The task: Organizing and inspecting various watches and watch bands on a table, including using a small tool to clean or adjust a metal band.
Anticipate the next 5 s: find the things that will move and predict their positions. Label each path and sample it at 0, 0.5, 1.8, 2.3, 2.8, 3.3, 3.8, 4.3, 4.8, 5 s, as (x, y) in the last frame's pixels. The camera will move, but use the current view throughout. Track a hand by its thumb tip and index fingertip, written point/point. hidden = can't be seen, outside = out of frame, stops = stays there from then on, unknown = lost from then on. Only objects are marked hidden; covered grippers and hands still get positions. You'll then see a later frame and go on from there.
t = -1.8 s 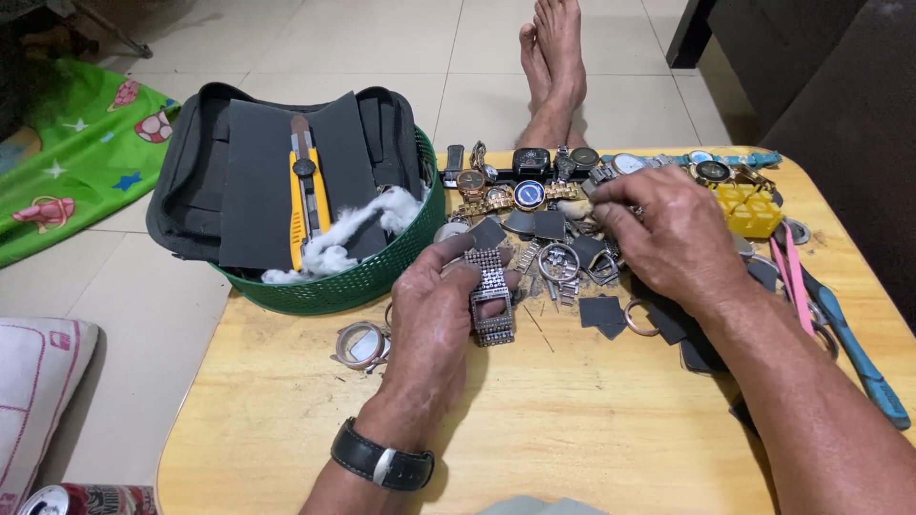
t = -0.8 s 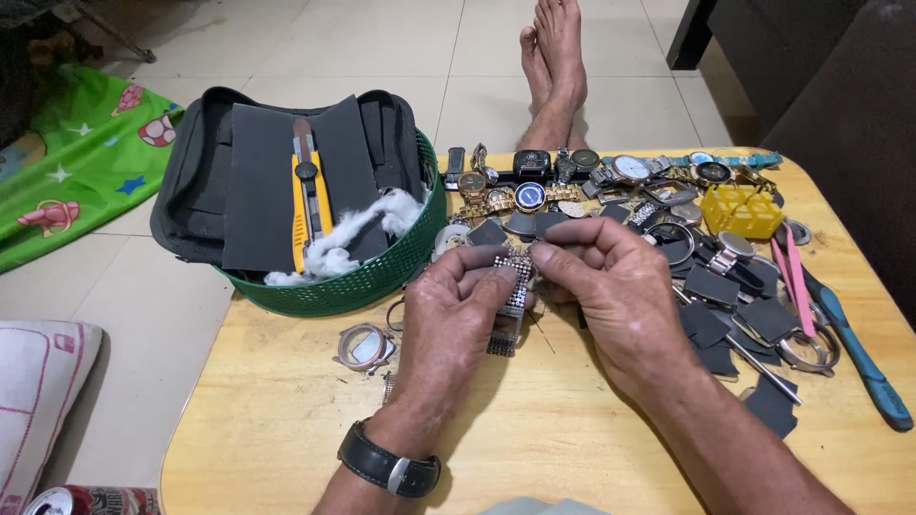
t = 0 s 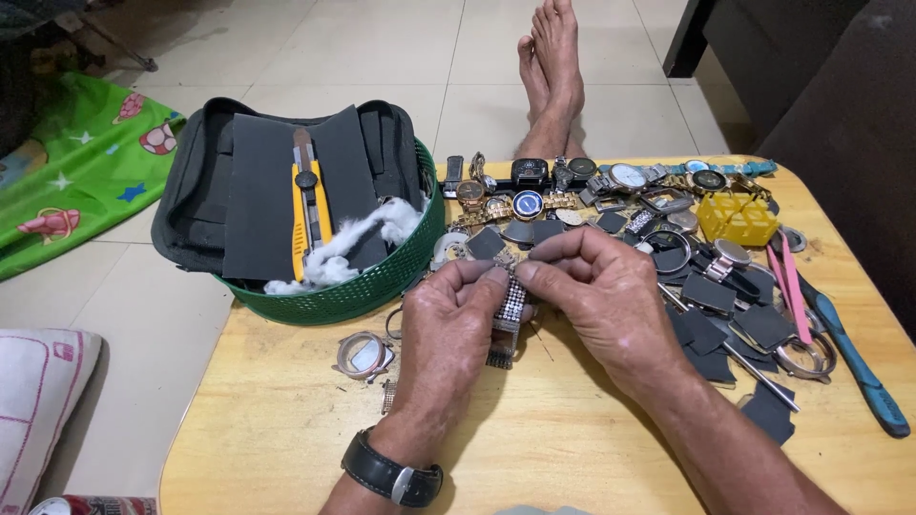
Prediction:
silver metal-band watch with rectangular case: (507, 316) (508, 322) (491, 317) (489, 319) (486, 319) (504, 317) stops
left hand: (503, 280)/(508, 274) (504, 281)/(510, 278) (484, 273)/(489, 274) (482, 274)/(486, 287) (478, 269)/(482, 283) (496, 275)/(507, 291) stops
right hand: (528, 281)/(534, 260) (533, 288)/(529, 256) (551, 331)/(553, 338) (542, 331)/(546, 334) (530, 365)/(528, 356) (551, 301)/(544, 280) (551, 302)/(569, 267) (551, 302)/(571, 269) stops

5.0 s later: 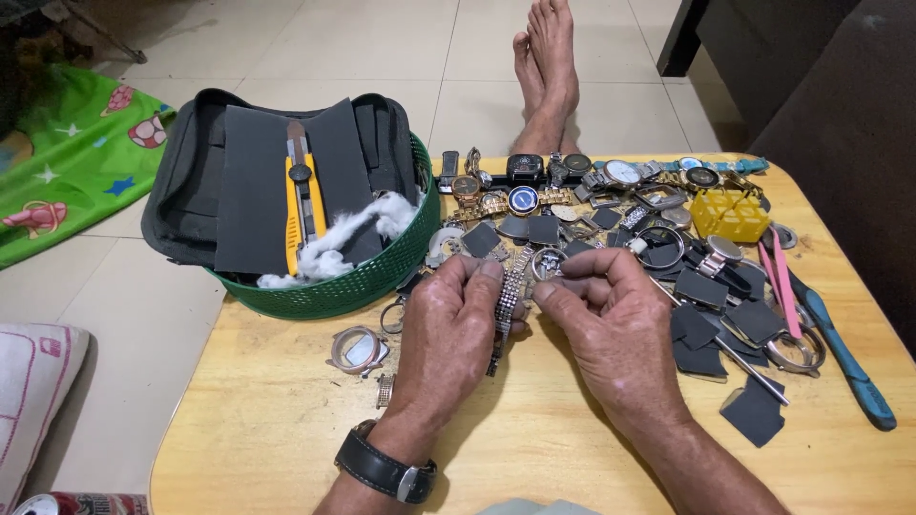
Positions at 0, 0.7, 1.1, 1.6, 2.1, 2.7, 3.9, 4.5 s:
left hand: (498, 271)/(506, 291) (503, 280)/(510, 297) (511, 285)/(516, 302) (498, 274)/(504, 289) stops
right hand: (546, 298)/(564, 271) (549, 294)/(531, 278) (543, 288)/(534, 309) (550, 308)/(541, 295) (544, 310)/(558, 275) (543, 311)/(557, 276) (539, 313)/(559, 282) (539, 312)/(553, 269)

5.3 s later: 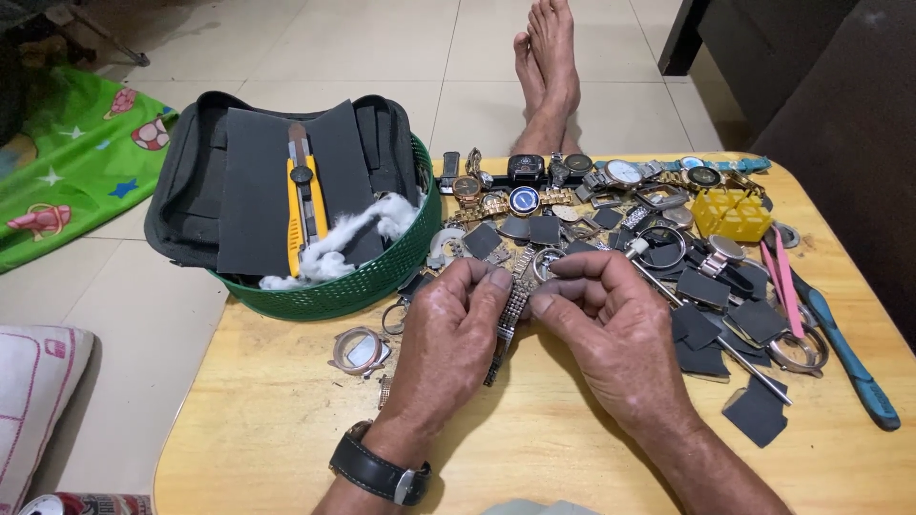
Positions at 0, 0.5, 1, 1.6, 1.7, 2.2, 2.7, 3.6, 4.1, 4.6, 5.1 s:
left hand: (506, 282)/(511, 299) (507, 280)/(509, 298) (515, 289)/(520, 289) (520, 302)/(528, 310) (520, 301)/(529, 309) (511, 294)/(516, 304) (505, 289)/(511, 298) (509, 292)/(517, 298) (513, 297)/(520, 311) stops
right hand: (541, 313)/(554, 272) (561, 298)/(537, 284) (533, 313)/(526, 311) (541, 309)/(532, 321) (541, 310)/(532, 320) (553, 302)/(535, 290) (549, 321)/(554, 293) (551, 320)/(557, 294) (557, 316)/(560, 285) (540, 320)/(551, 290) (545, 327)/(556, 291)

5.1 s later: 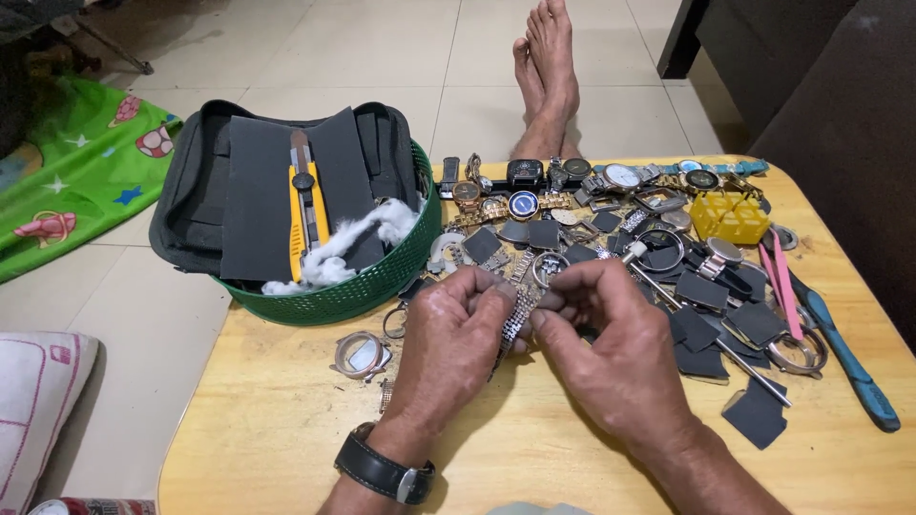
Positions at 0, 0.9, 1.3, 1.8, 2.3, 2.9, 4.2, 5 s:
small metal-handled watchmaker's hammer: (710, 333) (710, 333) (710, 333) (645, 252) (572, 306) (553, 318) (565, 307) (556, 319)
left hand: (509, 296)/(515, 308) (508, 298)/(529, 323) (521, 319)/(520, 326) (517, 330)/(509, 335) stops
right hand: (542, 327)/(553, 292) (541, 322)/(528, 300) (565, 302)/(566, 294) (651, 263)/(661, 265) (579, 323)/(577, 313) (565, 337)/(559, 320) (574, 324)/(573, 312) (566, 338)/(560, 325)

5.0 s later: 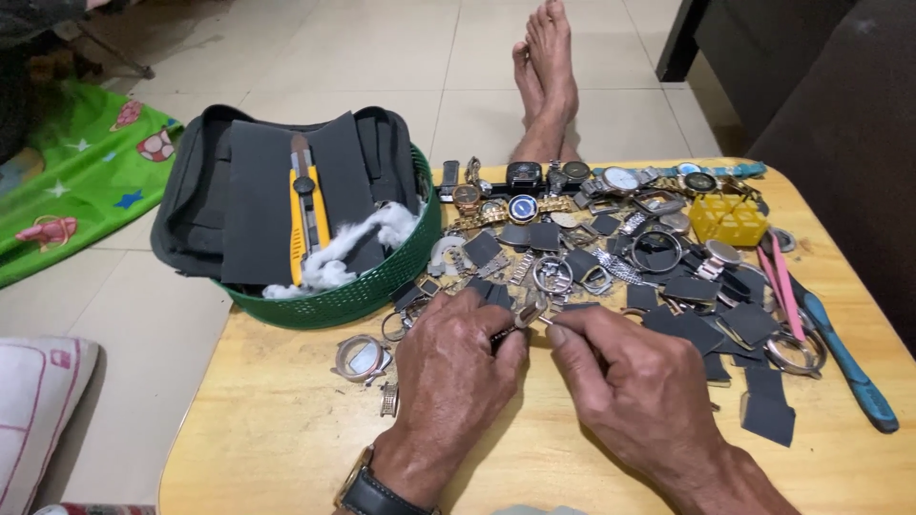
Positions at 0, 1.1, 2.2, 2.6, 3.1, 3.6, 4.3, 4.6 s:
silver metal-band watch with rectangular case: (505, 332) (469, 280) (541, 316) (544, 313) (544, 316) (545, 319) (541, 337) (540, 327)
small metal-handled watchmaker's hammer: (551, 323) (720, 299) stops
left hand: (514, 336)/(509, 340) (463, 299)/(458, 242) (544, 333)/(539, 293) (537, 325)/(547, 321) (536, 313)/(546, 319) (530, 331)/(544, 327) (532, 334)/(541, 338) (527, 324)/(538, 323)
right hand: (563, 341)/(556, 328) (581, 323)/(600, 319) (557, 290)/(562, 257) (552, 276)/(551, 256) (548, 295)/(545, 258) (545, 317)/(553, 266) (540, 289)/(547, 264) (547, 288)/(556, 262)

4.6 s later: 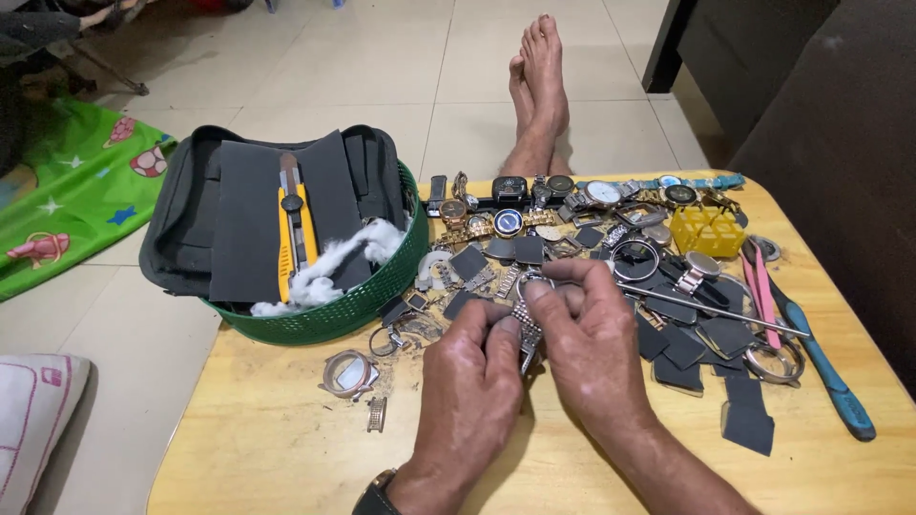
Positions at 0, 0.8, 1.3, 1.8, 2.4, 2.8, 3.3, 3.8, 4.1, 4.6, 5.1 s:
silver metal-band watch with rectangular case: (528, 335) (526, 323) (528, 321) (525, 329) (532, 339) (528, 322) (533, 322) (530, 342) (539, 382) (516, 352) (511, 346)
left hand: (515, 332)/(527, 331) (512, 329)/(521, 325) (513, 329)/(522, 327) (509, 331)/(521, 331) (518, 336)/(532, 336) (516, 331)/(524, 325) (516, 330)/(524, 323) (517, 336)/(526, 336) (539, 353)/(542, 352) (503, 338)/(515, 356) (504, 334)/(513, 336)
right hand: (535, 297)/(544, 270) (533, 315)/(542, 269) (548, 295)/(556, 265) (535, 318)/(540, 269) (537, 312)/(542, 264) (544, 307)/(547, 261) (548, 294)/(554, 273) (535, 311)/(538, 277) (541, 302)/(548, 276) (535, 326)/(531, 282) (591, 279)/(596, 257)

